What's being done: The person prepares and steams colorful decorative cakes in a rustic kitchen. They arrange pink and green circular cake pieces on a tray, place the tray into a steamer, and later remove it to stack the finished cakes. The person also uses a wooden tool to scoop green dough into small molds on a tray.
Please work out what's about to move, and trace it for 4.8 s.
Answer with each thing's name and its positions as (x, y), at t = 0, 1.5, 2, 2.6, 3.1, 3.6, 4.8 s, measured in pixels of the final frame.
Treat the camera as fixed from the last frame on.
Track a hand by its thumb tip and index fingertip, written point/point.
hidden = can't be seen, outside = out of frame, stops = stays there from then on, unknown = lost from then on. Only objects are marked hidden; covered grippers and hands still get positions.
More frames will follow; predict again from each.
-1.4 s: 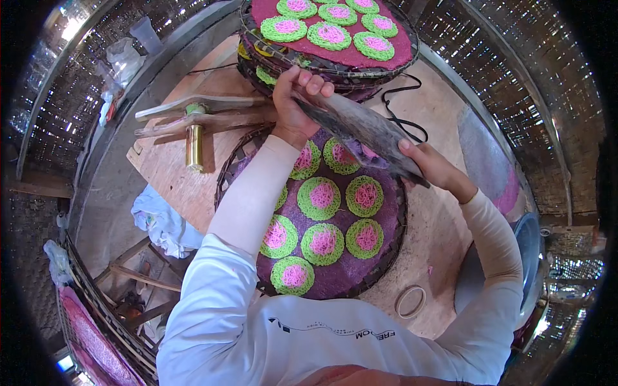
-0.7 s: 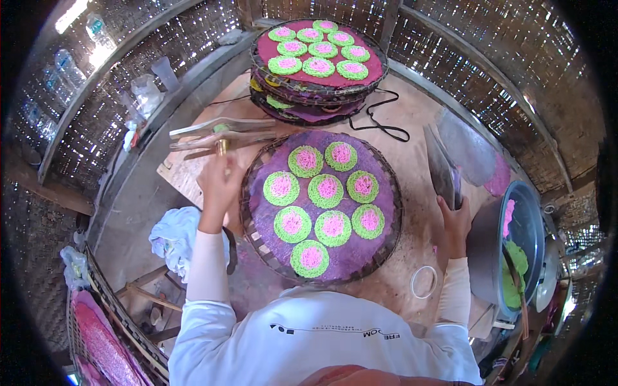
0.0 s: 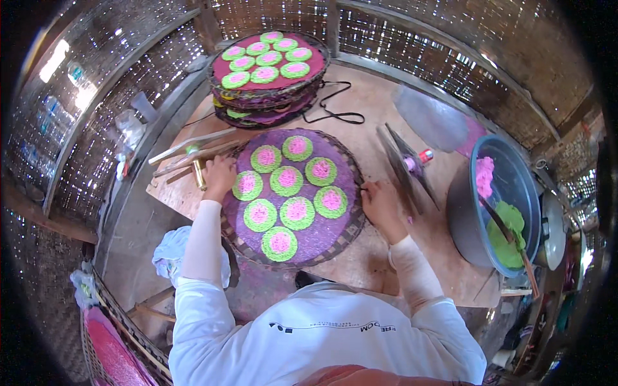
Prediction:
purple mesh sheet with pale green raw cakes: (290, 196) (276, 102) (272, 60) stops
left hand: (234, 167)/(233, 162) (227, 64)/(231, 63) (224, 46)/(224, 45) (254, 112)/(251, 106) (347, 294)/(352, 290) (432, 359)/(442, 353) (522, 275)/(521, 268)
right hand: (363, 192)/(365, 187) (366, 54)/(370, 59) (323, 28)/(323, 29) (376, 123)/(381, 122) (417, 328)/(419, 325) (448, 353)/(449, 350) (561, 212)/(558, 214)

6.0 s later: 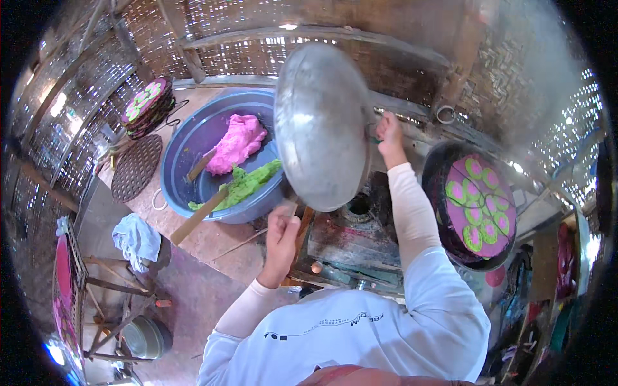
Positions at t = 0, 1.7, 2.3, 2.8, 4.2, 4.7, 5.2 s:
domed metal steamer lid: (323, 127) (315, 157) stops
corded stack of woven trays with steamed cakes: (475, 209) (475, 209) (469, 211) (479, 213) (476, 215) (494, 160) (117, 368)
purple mesh sheet with bright green steamed cakes: (480, 205) (480, 205) (480, 205) (480, 205) (481, 206) (507, 152) (101, 380)
left hand: (295, 219)/(291, 209) (469, 215)/(471, 205) (474, 203)/(469, 198) (464, 130)/(458, 132) (477, 110)/(477, 116) unknown
right hand: (384, 112)/(389, 124) (452, 308)/(449, 301) (482, 300)/(480, 292) (495, 216)/(495, 216) (548, 167)/(549, 159) unknown

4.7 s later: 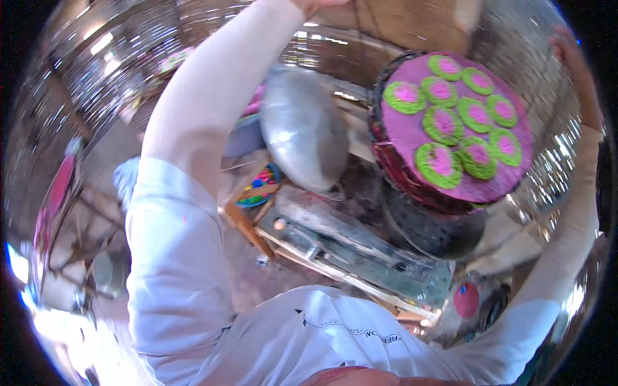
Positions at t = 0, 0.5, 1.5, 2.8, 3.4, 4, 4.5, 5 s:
purple mesh sheet with pale green raw cakes: (196, 54) (196, 54) (196, 54) (196, 54) (196, 54) (196, 54) (196, 54) (206, 37)
corded stack of woven trays with raw cakes: (197, 62) (197, 62) (197, 62) (197, 62) (197, 62) (223, 61) (216, 52) (215, 54)
corded stack of woven trays with steamed cakes: (447, 137) (88, 176) (59, 253) (73, 209) hidden hidden hidden hidden
purple mesh sheet with bright green steamed cakes: (456, 125) (75, 164) (55, 251) (60, 206) hidden hidden hidden hidden

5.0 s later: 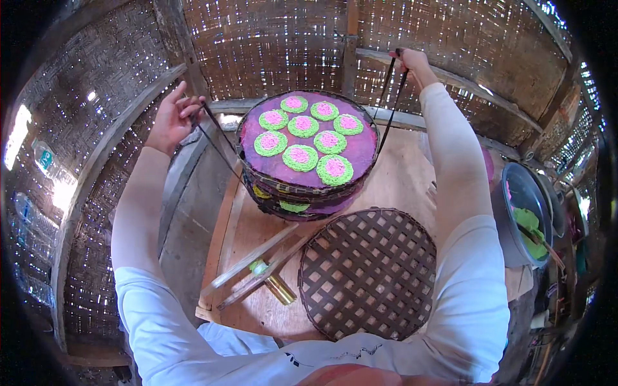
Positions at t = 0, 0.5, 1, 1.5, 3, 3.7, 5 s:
purple mesh sheet with pale green raw cakes: (307, 138) (342, 123) (513, 172) hidden hidden hidden hidden
corded stack of woven trays with raw cakes: (307, 157) (328, 142) (463, 170) (575, 294) hidden hidden hidden
left hand: (183, 79)/(203, 94) (198, 21)/(217, 40) outside unknown
right hand: (404, 53)/(399, 55) (457, 18)/(451, 19) unknown

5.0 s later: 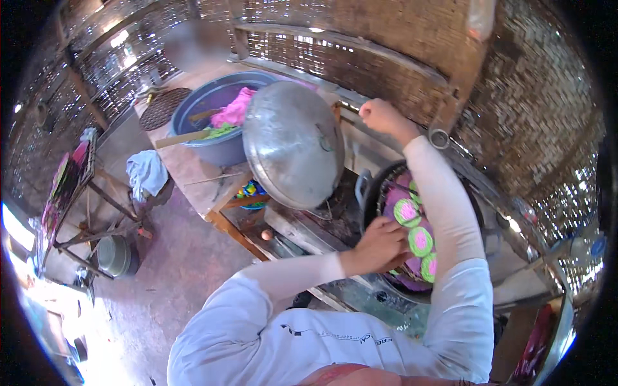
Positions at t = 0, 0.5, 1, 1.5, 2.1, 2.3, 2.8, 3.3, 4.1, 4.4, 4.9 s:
domed metal steamer lid: (293, 145) (299, 147) (291, 98) (434, 183) (426, 222) (421, 228) (420, 228) (421, 211) (421, 211) hidden hidden
left hand: (407, 256)/(403, 249) (256, 175)/(255, 173) (215, 97)/(215, 97) (358, 173)/(357, 166) (379, 255)/(374, 229) (376, 255)/(371, 230) (378, 252)/(371, 228) (299, 308)/(296, 307) (184, 325)/(180, 320) (174, 305)/(172, 298) (118, 259)/(116, 258)
right hand: (363, 118)/(365, 118) (337, 118)/(338, 124) (371, 55)/(367, 64) (489, 125)/(487, 132) (466, 173)/(469, 175) (460, 178)/(465, 179) (456, 185)/(464, 180) (362, 259)/(363, 250) (179, 357)/(168, 366) (124, 297)/(110, 290) (79, 205)/(71, 194)

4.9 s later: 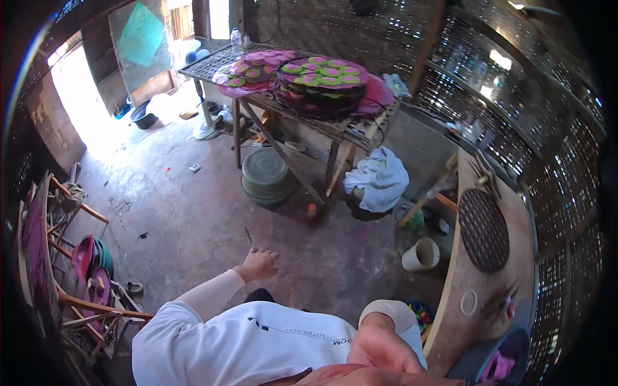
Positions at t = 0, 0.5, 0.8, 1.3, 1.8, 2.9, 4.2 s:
purple mesh sheet with bright green steamed cakes: (323, 73) (323, 73) (323, 73) (323, 73) (323, 73) (318, 78) (262, 46)
left hand: (275, 271)/(275, 261) (268, 79)/(270, 77) (295, 81)/(297, 79) (228, 95)/(224, 97) (282, 61)/(282, 58) (294, 60)/(297, 58) (273, 55)/(279, 45)
right hand: outside (337, 123)/(347, 113) (341, 104)/(346, 101) (385, 85)/(386, 88) (379, 86)/(381, 88) (369, 84)/(375, 85) (325, 42)/(331, 41)

